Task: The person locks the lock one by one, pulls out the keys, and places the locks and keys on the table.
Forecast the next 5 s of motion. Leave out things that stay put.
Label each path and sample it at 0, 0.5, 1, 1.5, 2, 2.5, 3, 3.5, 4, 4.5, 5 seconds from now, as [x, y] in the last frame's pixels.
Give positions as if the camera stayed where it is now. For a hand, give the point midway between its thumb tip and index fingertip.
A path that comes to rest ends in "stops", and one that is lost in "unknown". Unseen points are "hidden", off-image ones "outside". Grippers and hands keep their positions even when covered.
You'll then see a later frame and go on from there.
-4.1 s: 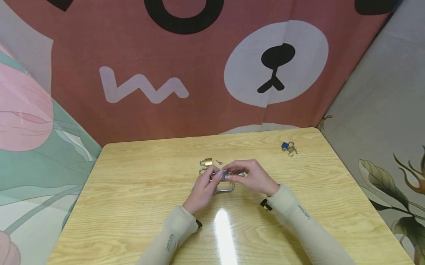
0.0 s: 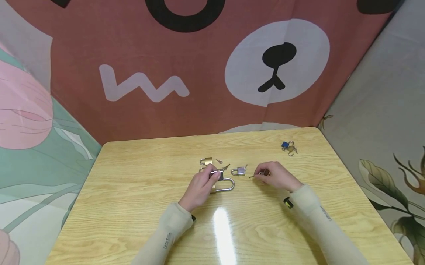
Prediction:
silver padlock: [219, 175] [220, 176] [221, 177] [227, 179] [234, 177] [245, 177] [246, 182] stops
left hand: [221, 175] [222, 176] [224, 177] [228, 178] [234, 175] [239, 186] [240, 194] [241, 195] [240, 195] [237, 188] unknown
right hand: [257, 177] [261, 179] [256, 173] [233, 183] [236, 177] [250, 178] [249, 184] [249, 184] [254, 174] [284, 145] [284, 148]

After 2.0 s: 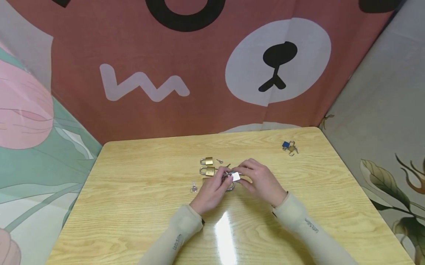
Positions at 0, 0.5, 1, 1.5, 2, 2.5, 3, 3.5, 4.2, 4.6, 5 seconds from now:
silver padlock: [234, 177] [246, 177] [246, 182] stops
blue padlock: [286, 145] [286, 145] [286, 145] [286, 145] [286, 145] [286, 146] [284, 147] [278, 147] [232, 165] [226, 172] [223, 173]
keys for the blue padlock: hidden hidden hidden hidden hidden hidden hidden hidden [240, 166] [234, 170] [234, 172]
left hand: [234, 175] [239, 186] [241, 194] [241, 195] [240, 195] [238, 188] unknown
right hand: [236, 177] [250, 178] [250, 184] [250, 184] [255, 174] [285, 144] [284, 148] [276, 147] [231, 167] [224, 173] [225, 175]

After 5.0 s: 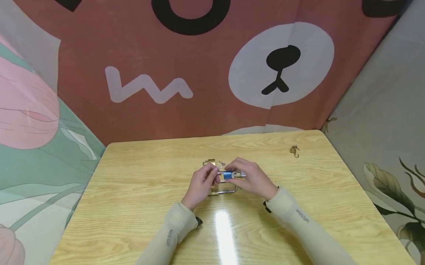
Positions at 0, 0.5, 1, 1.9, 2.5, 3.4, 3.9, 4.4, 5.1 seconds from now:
keys for the blue padlock: [236, 174] hidden hidden hidden hidden [249, 165] [253, 161] [249, 162] [248, 162]
left hand: [221, 173] [223, 174] [226, 176] [230, 177] [229, 175] [222, 174] [222, 176] [224, 176] [227, 174]
right hand: [227, 177] [229, 173] [229, 174] [227, 174] [235, 175] [249, 167] [253, 161] [251, 162] [238, 164]

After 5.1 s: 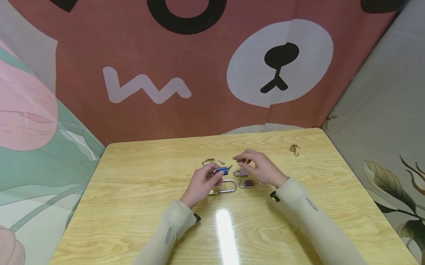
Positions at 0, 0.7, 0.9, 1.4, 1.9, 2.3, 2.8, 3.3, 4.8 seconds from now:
blue padlock: [223, 171] [227, 170] [234, 162] [241, 158] [240, 162] [240, 162] [241, 162] [241, 162] hidden
tiny brass padlock: [294, 149] [294, 149] [294, 149] [294, 149] [294, 149] [294, 149] [291, 149] [289, 149] [227, 170]
left hand: [226, 174] [229, 172] [231, 168] [237, 170] [236, 171] [235, 171] [237, 170] [242, 173] [231, 172]
right hand: [237, 163] [229, 172] [236, 164] [242, 159] [242, 163] [242, 163] [274, 148] [290, 150] [228, 168]

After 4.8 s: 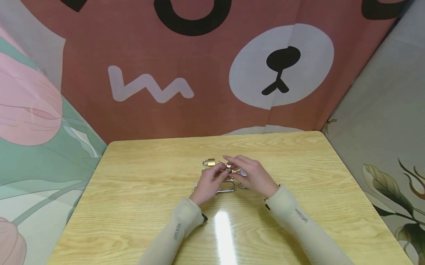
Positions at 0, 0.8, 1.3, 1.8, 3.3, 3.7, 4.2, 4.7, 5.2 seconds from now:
keys for the tiny brass padlock: hidden [231, 166] [235, 169] hidden hidden hidden [234, 178] [234, 170] [233, 172]
right hand: [229, 167] [232, 166] [232, 172] [235, 172] [235, 172] [234, 173] [234, 175] [231, 172] [234, 171]

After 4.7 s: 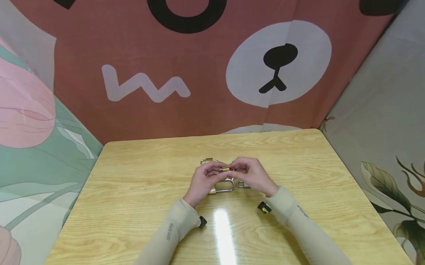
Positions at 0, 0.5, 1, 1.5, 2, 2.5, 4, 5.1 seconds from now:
tiny brass padlock: [226, 169] [225, 169] [217, 166] [216, 166] [215, 166] [216, 166] [219, 149] [220, 154]
keys for the tiny brass padlock: [232, 170] [231, 172] [244, 157] [238, 154] [233, 153] [229, 154] hidden hidden
left hand: [229, 170] [228, 171] [220, 168] [220, 167] [220, 167] [220, 167] [218, 153] [219, 161]
right hand: [229, 172] [231, 171] [246, 157] [240, 153] [234, 151] [234, 150] [221, 151] [221, 156]

